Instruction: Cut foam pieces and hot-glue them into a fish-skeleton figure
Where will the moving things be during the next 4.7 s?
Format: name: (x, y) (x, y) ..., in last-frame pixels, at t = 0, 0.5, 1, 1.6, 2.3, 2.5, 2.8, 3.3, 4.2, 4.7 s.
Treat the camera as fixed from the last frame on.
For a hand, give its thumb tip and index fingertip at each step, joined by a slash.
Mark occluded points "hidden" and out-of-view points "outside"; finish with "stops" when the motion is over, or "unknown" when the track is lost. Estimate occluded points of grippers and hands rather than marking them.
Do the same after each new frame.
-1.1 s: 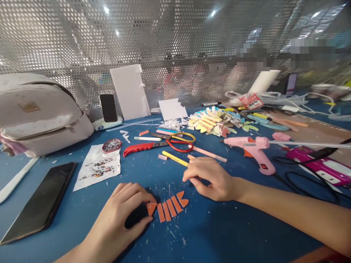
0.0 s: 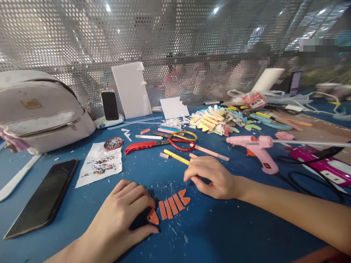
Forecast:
triangular foam fish head: (154, 217) (148, 214) (145, 211) (157, 215) (154, 214) stops
foam fish rib strip: (162, 210) (162, 210) (162, 210) (162, 210) (162, 210) (163, 209) (159, 201) (161, 200) (162, 207) (159, 210)
left hand: (161, 225)/(154, 211) (147, 199)/(152, 200) (146, 211)/(145, 210) (157, 217)/(163, 200) (165, 220)/(166, 194) (165, 214)/(170, 197) (161, 207)/(166, 197) (162, 204)/(166, 193) (169, 208)/(171, 189) (170, 215)/(170, 190)

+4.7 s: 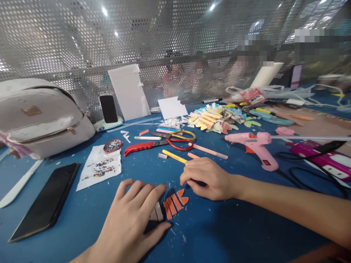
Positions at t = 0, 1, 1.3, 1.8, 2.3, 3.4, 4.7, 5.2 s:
foam fish rib strip: (167, 210) (160, 194) (161, 202) (162, 202) (162, 202) (162, 206) stops
left hand: (168, 214)/(167, 190) (155, 189)/(165, 183) (163, 207)/(168, 181) (166, 218)/(166, 184) (149, 219)/(148, 198) (135, 207)/(142, 204) (152, 216)/(152, 204) (151, 214)/(151, 204)
right hand: (188, 179)/(184, 187) (188, 179)/(185, 188) (188, 179)/(185, 187) (189, 179)/(185, 188) (165, 221)/(149, 191) (154, 222)/(148, 199) (158, 222)/(152, 203) (161, 229)/(154, 201)

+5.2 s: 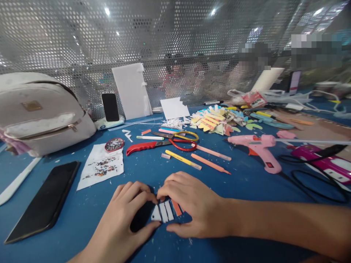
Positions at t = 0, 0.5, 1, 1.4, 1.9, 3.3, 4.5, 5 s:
left hand: (155, 215)/(156, 205) (156, 217)/(157, 203) (154, 211)/(157, 204) (150, 207)/(157, 204) stops
right hand: (167, 231)/(160, 203) (173, 226)/(163, 198) (176, 217)/(164, 200) (184, 222)/(167, 196) (186, 214)/(171, 202) (175, 197)/(170, 201) (182, 205)/(171, 217) (176, 219)/(165, 199)

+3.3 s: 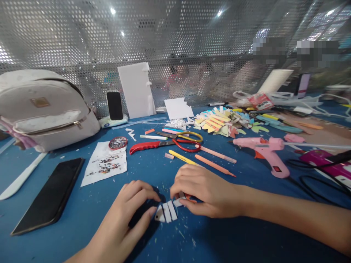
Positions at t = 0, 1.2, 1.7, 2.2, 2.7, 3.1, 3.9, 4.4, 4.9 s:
foam fish rib strip: (179, 202) (181, 214) (180, 210) (177, 207) (177, 208) (178, 209) (178, 205) (178, 206) (179, 209)
right hand: (179, 197)/(174, 201) (186, 206)/(175, 218) (180, 221)/(169, 200) (175, 224)/(166, 201) (176, 226)/(166, 202) (181, 220)/(167, 199) (188, 206)/(171, 192) (184, 215)/(179, 200) (185, 220)/(178, 198)

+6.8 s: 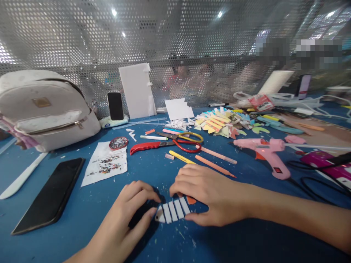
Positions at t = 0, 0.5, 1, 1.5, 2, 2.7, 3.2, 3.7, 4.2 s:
V-shaped foam fish tail: (191, 200) (190, 196) (190, 191) (185, 183) (189, 198) (193, 207) stops
right hand: (186, 217)/(174, 199) (190, 206)/(187, 191) (194, 193)/(191, 195) (186, 188)/(184, 182) (192, 202)/(188, 195) (197, 213)/(191, 203) (196, 210)/(191, 201) (195, 219)/(187, 199) (193, 219)/(187, 200)

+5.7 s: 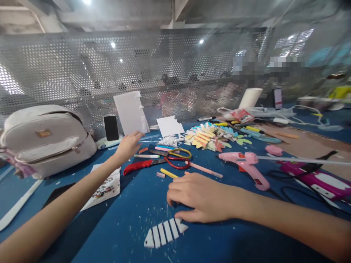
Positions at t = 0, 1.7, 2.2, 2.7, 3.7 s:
thin translucent strip: (144, 139) (138, 123) (136, 104) (135, 110) hidden
left hand: (145, 143)/(144, 138) (132, 112)/(134, 114) (125, 102)/(128, 103) (136, 105)/(139, 106) unknown

